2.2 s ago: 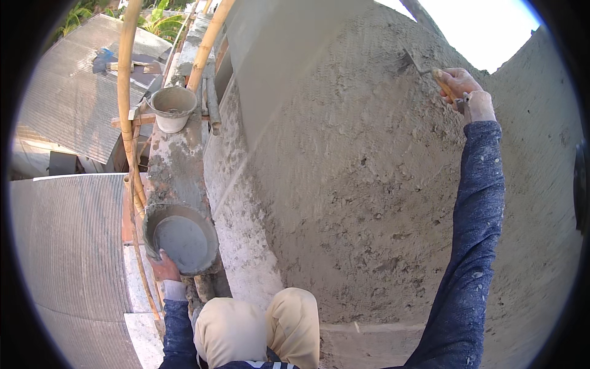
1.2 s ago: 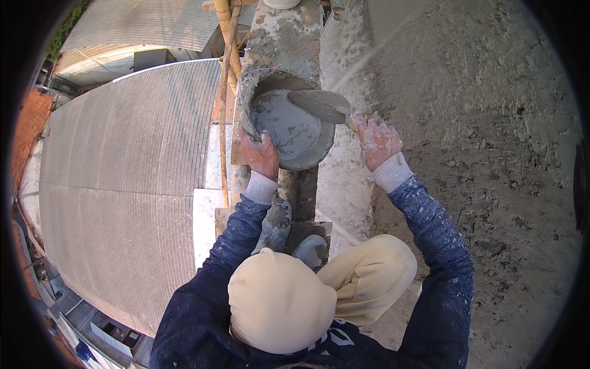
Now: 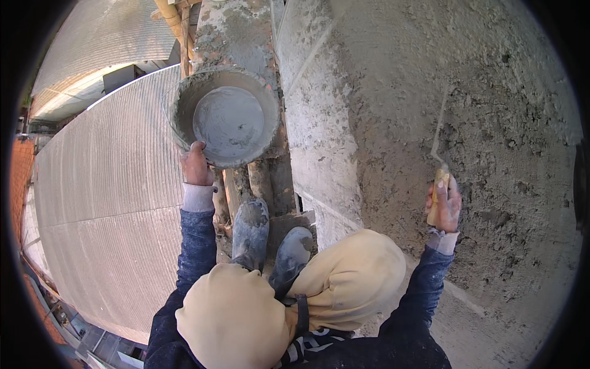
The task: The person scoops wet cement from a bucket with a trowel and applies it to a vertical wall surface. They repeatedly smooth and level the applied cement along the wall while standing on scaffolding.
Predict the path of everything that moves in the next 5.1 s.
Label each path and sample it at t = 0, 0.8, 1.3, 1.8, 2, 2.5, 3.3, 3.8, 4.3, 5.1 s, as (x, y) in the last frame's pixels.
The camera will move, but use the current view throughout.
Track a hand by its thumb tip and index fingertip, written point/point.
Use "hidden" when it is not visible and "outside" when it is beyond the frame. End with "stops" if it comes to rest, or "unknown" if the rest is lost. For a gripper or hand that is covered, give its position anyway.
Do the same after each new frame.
cement-coated bucket with wire handle: (226, 117) (231, 118) (218, 120) (243, 128) (251, 144) (275, 160) (290, 170) (300, 165) (295, 168) (266, 152)
wooden-handled trowel: (437, 143) (263, 129) (372, 129) (275, 118) (266, 156) (523, 164) (316, 194) (435, 195) (343, 166) (311, 171)
left hand: (204, 146)/(200, 138) (208, 145)/(192, 131) (190, 142)/(198, 137) (218, 159)/(224, 156) (219, 174)/(223, 170) (243, 186)/(240, 170) (258, 193)/(258, 180) (273, 190)/(267, 161) (270, 194)/(260, 158) (240, 178)/(237, 171)
right hand: (436, 179)/(434, 170) (303, 169)/(303, 145) (377, 143)/(375, 142) (307, 147)/(297, 126) (306, 182)/(302, 162) (523, 211)/(517, 191) (352, 236)/(352, 209) (447, 247)/(452, 225) (360, 214)/(360, 190) (339, 216)/(344, 192)

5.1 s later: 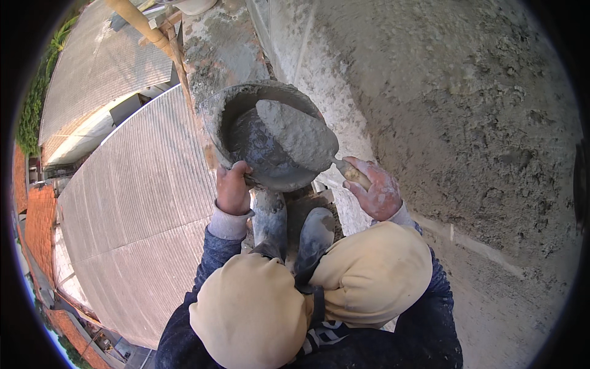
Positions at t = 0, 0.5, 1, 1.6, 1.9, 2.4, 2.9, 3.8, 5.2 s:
cement-coated bucket with wire handle: (265, 137) (209, 153) (220, 150) (284, 143) (294, 146) (309, 137) (321, 131) (266, 166) (340, 268)
wooden-handled trowel: (312, 145) (338, 153) (373, 109) (323, 168) (495, 143) (360, 134) (325, 160) (536, 181) (416, 224)
left hand: (244, 166)/(241, 160) (189, 192)/(189, 188) (204, 189)/(201, 183) (259, 173)/(256, 149) (268, 172)/(257, 143) (287, 161)/(275, 135) (286, 159)/(273, 113) (216, 236)/(180, 164) (281, 338)/(213, 245)
right hand: (349, 186)/(350, 160) (363, 179)/(361, 168) (408, 160)/(409, 132) (365, 202)/(364, 180) (503, 186)/(498, 171) (385, 185)/(385, 160) (350, 209)/(350, 180) (549, 268)/(560, 215) (454, 300)/(463, 259)

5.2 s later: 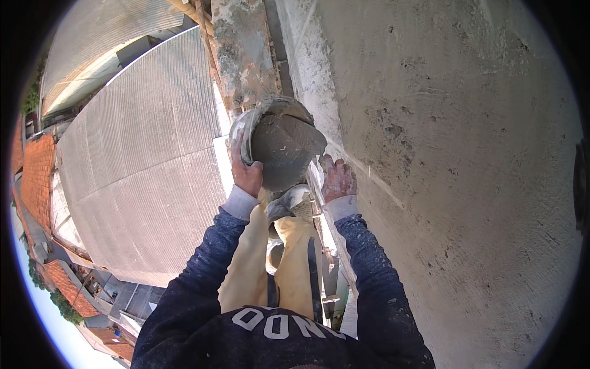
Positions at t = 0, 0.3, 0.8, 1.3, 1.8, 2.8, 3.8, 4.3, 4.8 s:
cement-coated bucket with wire handle: (275, 144) (298, 168) (282, 150) (265, 154) (295, 168) (281, 170) (242, 146) (242, 146) (278, 144)
wooden-handled trowel: (309, 140) (297, 178) (300, 166) (403, 182) (306, 173) (366, 189) (293, 153) (346, 146) (298, 142)
left hand: (255, 164)/(242, 133) (279, 184)/(271, 151) (265, 170)/(257, 154) (252, 172)/(241, 154) (281, 188)/(272, 156) (266, 189)/(250, 163) (229, 166)/(222, 159) (230, 163)/(222, 154) (264, 161)/(257, 134)
right hand: (329, 182)/(331, 161) (310, 208)/(314, 191) (315, 200)/(321, 183) (403, 212)/(413, 198) (319, 200)/(320, 185) (375, 228)/(382, 210) (309, 178)/(310, 166) (348, 175)/(354, 161) (310, 174)/(309, 161)

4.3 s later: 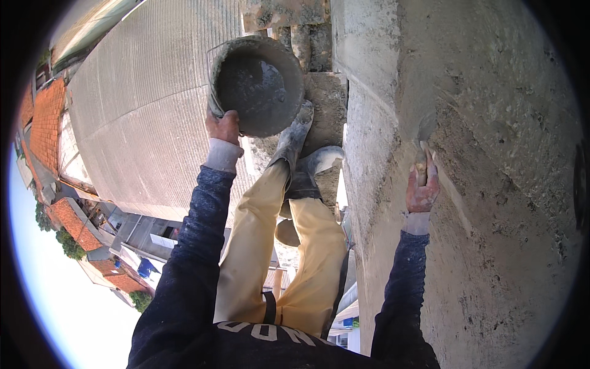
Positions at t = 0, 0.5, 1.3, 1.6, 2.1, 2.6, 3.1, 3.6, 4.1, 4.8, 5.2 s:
cement-coated bucket with wire handle: (256, 87) (321, 93) (330, 102) (336, 129) (329, 124) (335, 124) (347, 127) (299, 101) (222, 99) (334, 129) (355, 138)
wooden-handled trowel: (420, 122) (349, 95) (360, 108) (328, 145) (353, 122) (374, 129) (333, 141) (324, 127) (426, 117) (374, 127) (334, 148)
left hand: (233, 112)/(224, 96) (290, 118)/(285, 69) (296, 126)/(302, 78) (295, 140)/(300, 117) (298, 138)/(297, 116) (303, 142)/(310, 101) (308, 146)/(305, 109) (267, 124)/(263, 107) (199, 128)/(191, 114) (300, 156)/(301, 116) (299, 167)/(305, 118)
right hand: (414, 166)/(427, 149) (357, 147)/(361, 128) (378, 160)/(384, 137) (343, 186)/(350, 165) (352, 176)/(360, 154) (373, 176)/(381, 158) (331, 185)/(344, 170) (331, 174)/(343, 161) (416, 136)/(425, 134) (387, 170)/(393, 148) (337, 191)/(351, 175)

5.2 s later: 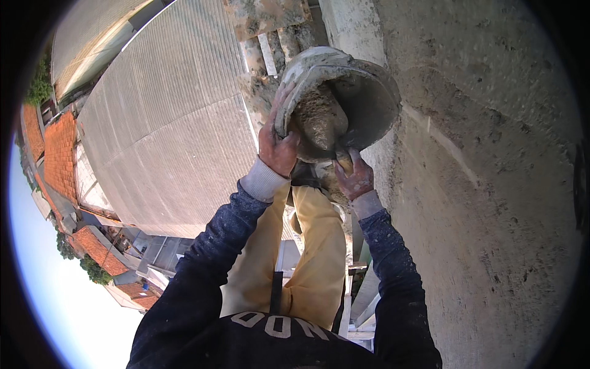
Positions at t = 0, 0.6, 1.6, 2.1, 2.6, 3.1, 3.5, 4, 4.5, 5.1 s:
cement-coated bucket with wire handle: (336, 103) (256, 111) (253, 127) (234, 139) (220, 149) (220, 151) (320, 322) hidden (357, 297) (271, 164)
wooden-handled trowel: (327, 125) (311, 147) (431, 64) (490, 100) (358, 133) (423, 264) (445, 223) (442, 268) (381, 265) (312, 199)
left hand: (291, 136)/(289, 93) (232, 137)/(229, 127) (227, 158)/(222, 147) (206, 174)/(201, 163) (195, 186)/(192, 177) (195, 192)/(180, 165) (245, 307)/(129, 286) unknown
right hand: (337, 164)/(348, 147) (332, 185)/(338, 164) (429, 93)/(444, 87) (473, 155)/(494, 147) (460, 189)/(439, 148) (406, 319)/(440, 294) (421, 296)/(450, 270) (437, 310)/(464, 279) (371, 312)/(408, 283) (339, 258)/(361, 236)

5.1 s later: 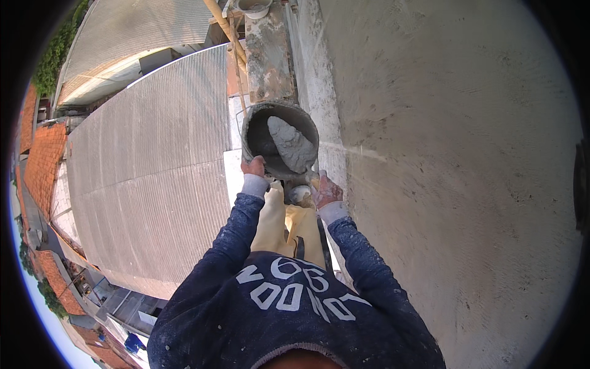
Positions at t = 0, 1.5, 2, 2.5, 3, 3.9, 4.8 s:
cement-coated bucket with wire handle: (280, 140) (295, 139) (297, 127) (311, 118) (332, 151) (316, 144) (316, 140)
wooden-handled trowel: (297, 153) (316, 143) (324, 131) (338, 131) (330, 170) (318, 176) (326, 162)
left hand: (260, 158)/(256, 158) (278, 160)/(267, 133) (275, 145)/(267, 121) (282, 139)/(274, 108) (294, 169)/(295, 130) (290, 158)/(278, 128) (297, 155)/(286, 118)
right hand: (310, 189)/(320, 177) (338, 174)/(334, 156) (343, 172)/(345, 142) (358, 174)/(358, 150) (346, 199)/(348, 179) (329, 212)/(337, 190) (335, 199)/(343, 180)

